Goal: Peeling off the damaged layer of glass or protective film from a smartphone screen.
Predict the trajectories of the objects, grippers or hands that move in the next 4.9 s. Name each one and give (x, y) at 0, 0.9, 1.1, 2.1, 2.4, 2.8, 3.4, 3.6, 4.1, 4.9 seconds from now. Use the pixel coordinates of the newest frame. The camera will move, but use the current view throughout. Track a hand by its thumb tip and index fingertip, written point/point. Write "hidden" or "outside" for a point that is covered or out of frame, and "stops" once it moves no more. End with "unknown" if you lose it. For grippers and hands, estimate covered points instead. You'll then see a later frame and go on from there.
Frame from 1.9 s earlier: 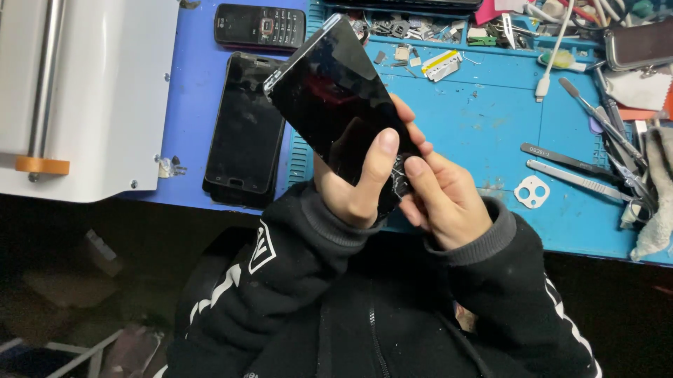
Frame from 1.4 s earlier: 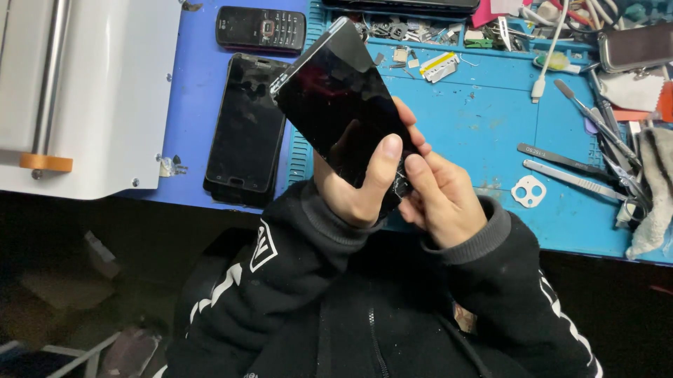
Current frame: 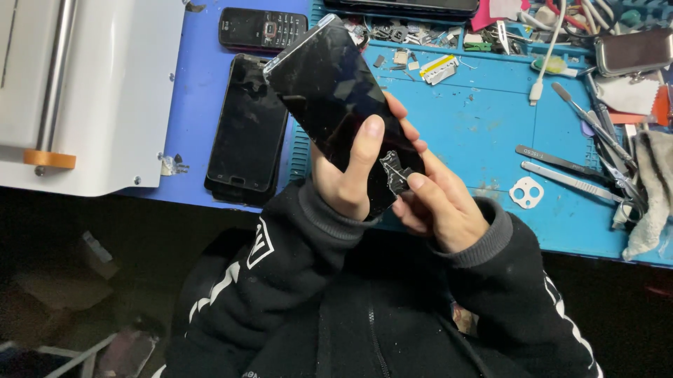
left hand: (380, 124)/(399, 108) (379, 127)/(399, 111) (366, 120)/(391, 107) (374, 122)/(395, 108) (377, 127)/(397, 109) (358, 115)/(389, 108) (360, 118)/(391, 107) (371, 123)/(394, 110) (367, 120)/(392, 109) (378, 128)/(399, 112)
right hand: (416, 173)/(399, 132) (410, 171)/(394, 141) (410, 183)/(396, 140) (413, 173)/(401, 133) (427, 171)/(400, 131) (410, 187)/(392, 142) (410, 182)/(393, 139) (421, 174)/(398, 130) (411, 181)/(403, 130) (428, 165)/(405, 130)

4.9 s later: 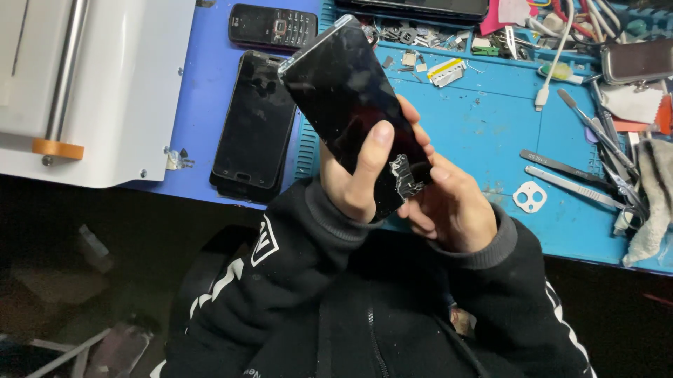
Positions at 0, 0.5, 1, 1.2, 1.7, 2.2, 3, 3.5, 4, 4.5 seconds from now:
black smartphone with cracked screen: (356, 113) (352, 116) (344, 111) (344, 112) (334, 105) (344, 109) (332, 103) (334, 105) (328, 106) (339, 114)
left hand: (386, 130)/(406, 115) (371, 122)/(398, 111) (369, 120)/(392, 107) (366, 118)/(391, 105) (363, 117)/(389, 105) (373, 118)/(393, 99) (360, 111)/(388, 98) (368, 115)/(385, 95) (358, 114)/(383, 101) (369, 124)/(394, 112)
right hand: (432, 169)/(410, 133) (415, 188)/(402, 140) (415, 172)/(402, 174) (412, 181)/(402, 177) (429, 156)/(416, 189) (416, 173)/(404, 177) (422, 174)/(411, 181) (417, 166)/(409, 180) (443, 180)/(448, 205) (546, 301)/(544, 317)

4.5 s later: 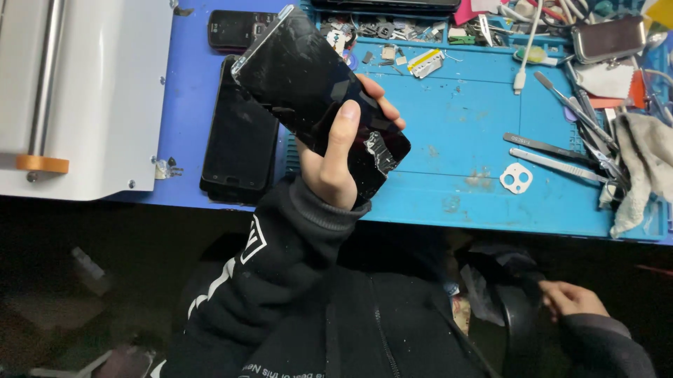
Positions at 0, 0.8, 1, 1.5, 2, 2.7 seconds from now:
black smartphone with cracked screen: (321, 101) (341, 106) (335, 106) (323, 100) (333, 97) (325, 94)
left hand: (350, 108)/(374, 97) (370, 117)/(392, 97) (364, 114)/(390, 99) (362, 103)/(379, 87) (373, 104)/(388, 88) (356, 98)/(372, 82)
right hand: (543, 285)/(542, 301) (543, 284)/(542, 303) (506, 237)/(487, 233) (406, 144)/(394, 166) (417, 143)/(402, 170) (409, 153)/(403, 171)

